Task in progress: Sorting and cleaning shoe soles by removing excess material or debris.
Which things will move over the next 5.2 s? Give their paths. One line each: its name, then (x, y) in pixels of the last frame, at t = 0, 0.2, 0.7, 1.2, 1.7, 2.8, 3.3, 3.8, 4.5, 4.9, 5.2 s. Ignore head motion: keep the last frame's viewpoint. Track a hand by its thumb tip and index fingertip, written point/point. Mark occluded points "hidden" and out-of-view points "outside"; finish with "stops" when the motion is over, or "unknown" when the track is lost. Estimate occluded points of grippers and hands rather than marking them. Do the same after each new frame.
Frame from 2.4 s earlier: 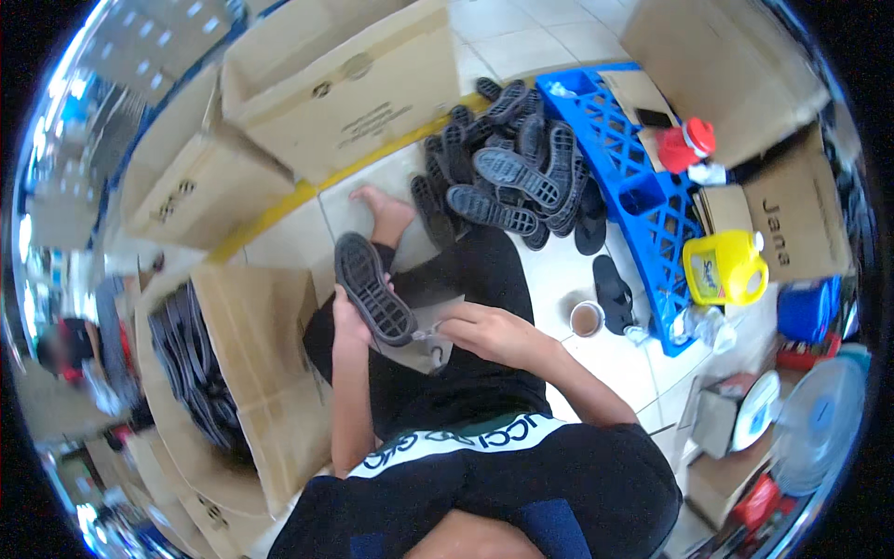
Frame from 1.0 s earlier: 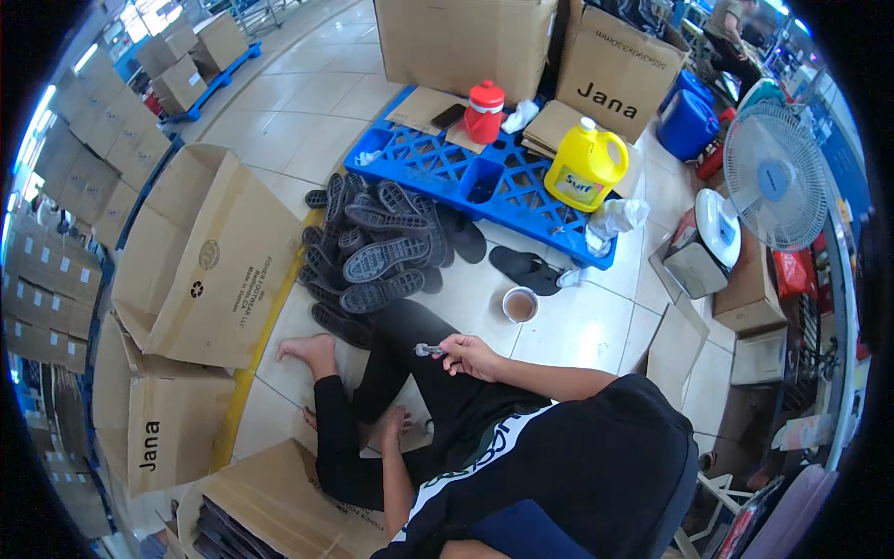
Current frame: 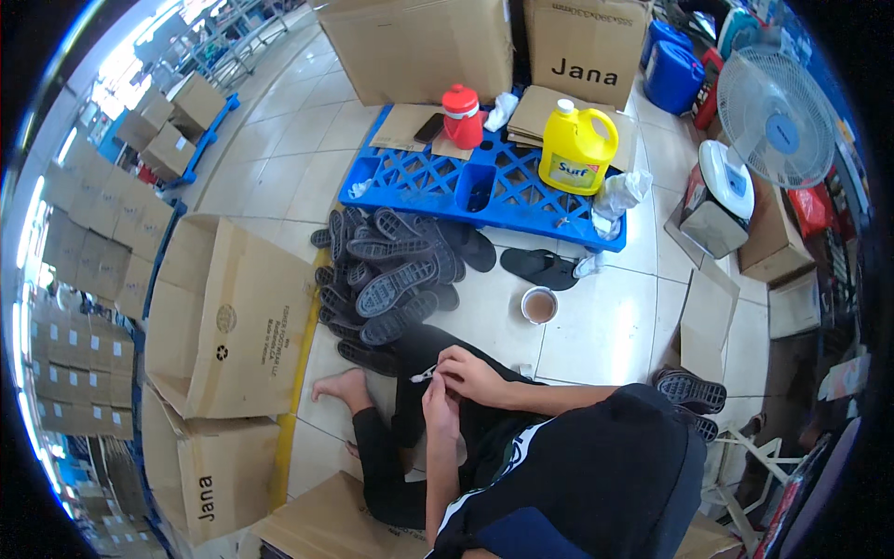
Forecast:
small metal trimming tool: (423, 375) (423, 365) (298, 432) hidden hidden hidden (359, 552) outside (305, 542) (291, 517) (278, 479)
stack of flattened cardboard: (548, 117) (548, 117) (548, 117) (548, 117) (589, 128) (568, 124) (579, 94) (610, 109) (652, 116) (640, 88) (641, 68)
left hand: (434, 375)/(448, 365) (429, 366)/(445, 358) (310, 436)/(320, 430) (311, 516)/(317, 507) (367, 543)/(377, 538) outside outside/(355, 546) outside/(354, 547) (314, 540)/(308, 528) (302, 516)/(296, 502) (287, 481)/(287, 465)
right hand: (443, 378)/(441, 371) (444, 372)/(439, 366) (494, 329)/(486, 315) (641, 158)/(634, 170) (624, 161)/(621, 174) (583, 154)/(584, 155) (595, 135)/(591, 134) (643, 125)/(641, 126) (697, 139)/(699, 141) (680, 101)/(684, 105) (687, 85)/(691, 89)

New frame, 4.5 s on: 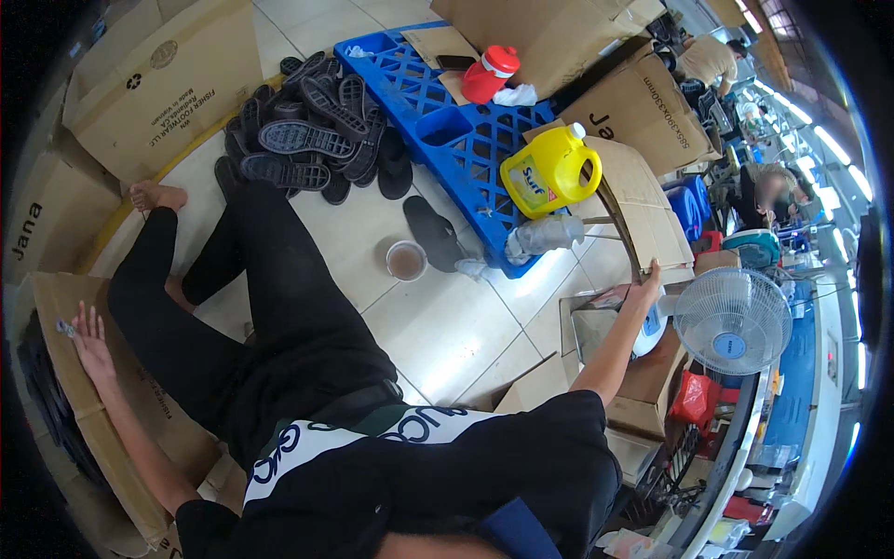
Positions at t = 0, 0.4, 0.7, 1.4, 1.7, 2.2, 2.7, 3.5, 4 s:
small metal trimming tool: (66, 328) (67, 288) (79, 236) (142, 212) (145, 218) (149, 229) (148, 237) (157, 257) (166, 251)
stack of flattened cardboard: (637, 207) (649, 182) (667, 166) (609, 319) (508, 370) (483, 383) (473, 355) (476, 328) (476, 328)
left hand: (73, 332)/(75, 315) (76, 294)/(80, 275) (84, 243)/(94, 227) (148, 217)/(158, 210) unknown
right hand: (655, 258)/(654, 262) (670, 221)/(669, 227) (690, 212)/(689, 220) (589, 440)/(590, 425) (520, 442)/(522, 434) (504, 449)/(501, 447) (492, 413)/(503, 414) (390, 282)/(425, 246) (451, 306)/(479, 298)

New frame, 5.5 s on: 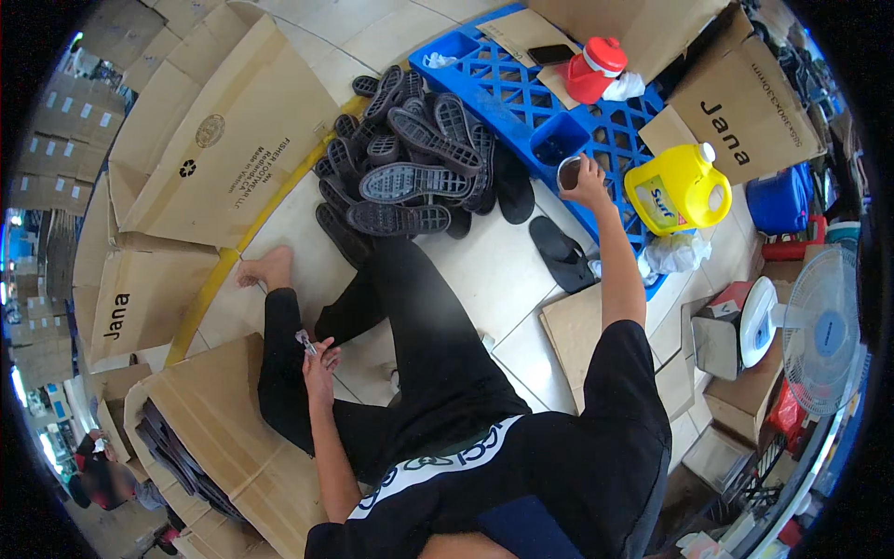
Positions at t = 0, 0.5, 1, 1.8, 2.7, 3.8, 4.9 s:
stack of flattened cardboard: (578, 335) (578, 335) (598, 358) (590, 351) (574, 354) (536, 305) (507, 294)
right hand: (563, 196)/(581, 154) (624, 227)/(645, 218) (611, 415)/(623, 439) (619, 402)/(612, 408) (594, 418)/(596, 413) (577, 365)/(574, 359) (567, 328)/(564, 323)

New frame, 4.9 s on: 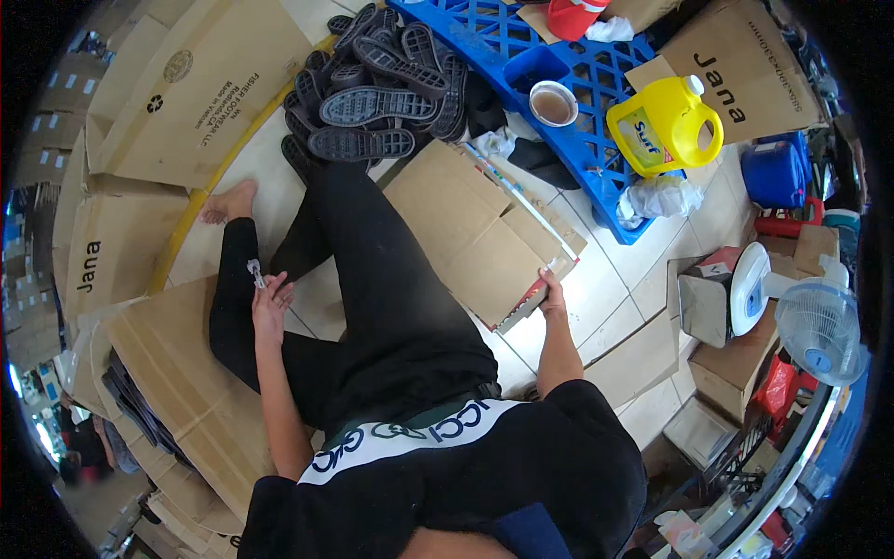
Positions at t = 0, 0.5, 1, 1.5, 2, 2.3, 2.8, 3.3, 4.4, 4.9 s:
stack of flattened cardboard: (479, 232) (495, 239) stops
crumpled white wrapper: (493, 143) (493, 143) (510, 138) (559, 142) (727, 189) (690, 185) hidden hidden hidden hidden
clear plastic bag: (666, 197) (666, 197) (666, 197) (666, 197) (666, 197) (666, 197) (669, 202) (667, 196) (652, 193) (642, 201)
right hand: (543, 271)/(539, 267) (556, 280)/(573, 272) (513, 154)/(523, 142) (558, 191)/(568, 181) (723, 194)/(726, 198) (694, 191)/(694, 193) (676, 200)/(677, 205) (679, 181)/(685, 182) (656, 209)/(661, 200) (639, 203)/(642, 194)

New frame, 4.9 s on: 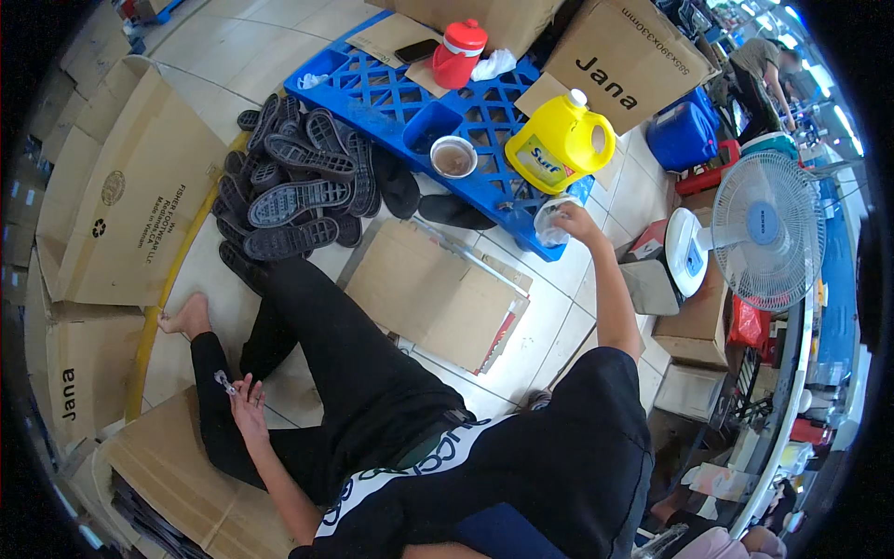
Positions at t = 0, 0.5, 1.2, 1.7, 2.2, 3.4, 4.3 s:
plastic cup of brown drink: (453, 157) (453, 157) (453, 157) (453, 157) (455, 160) (419, 254) (432, 264)
left hand: (232, 389)/(240, 382) (233, 388)/(240, 381) (232, 388)/(239, 381) (235, 385)/(240, 379) (243, 382)/(246, 378) (246, 375)/(250, 374) (250, 375)/(258, 371)
right hand: (554, 222)/(556, 212) (563, 225)/(564, 221) (587, 217)/(588, 214) (505, 220)/(510, 219) (470, 169)/(464, 175) (437, 262)/(429, 269) (451, 269)/(445, 264)

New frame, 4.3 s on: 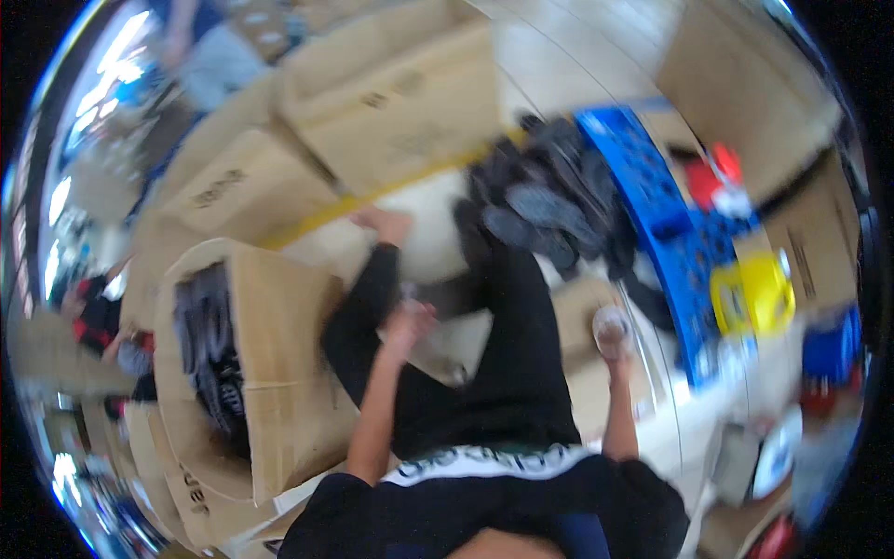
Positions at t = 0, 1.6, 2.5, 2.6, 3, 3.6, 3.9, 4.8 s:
small metal trimming tool: (409, 298) (429, 296) (477, 287) (478, 292) (489, 280) (489, 277) (497, 279) (505, 272)
left hand: (419, 305)/(426, 307) (437, 304)/(445, 305) (477, 294)/(489, 296) (477, 299)/(491, 301) (479, 311)/(481, 314) (211, 338)/(200, 339) (205, 347)/(169, 354) (152, 302)/(148, 301)
right hand: (618, 345)/(613, 338) (645, 300)/(638, 297) (471, 298)/(466, 300) (472, 304)/(466, 304) (490, 284)/(483, 282) (494, 281)/(486, 281) (499, 283)/(491, 284) (499, 279)/(490, 276)

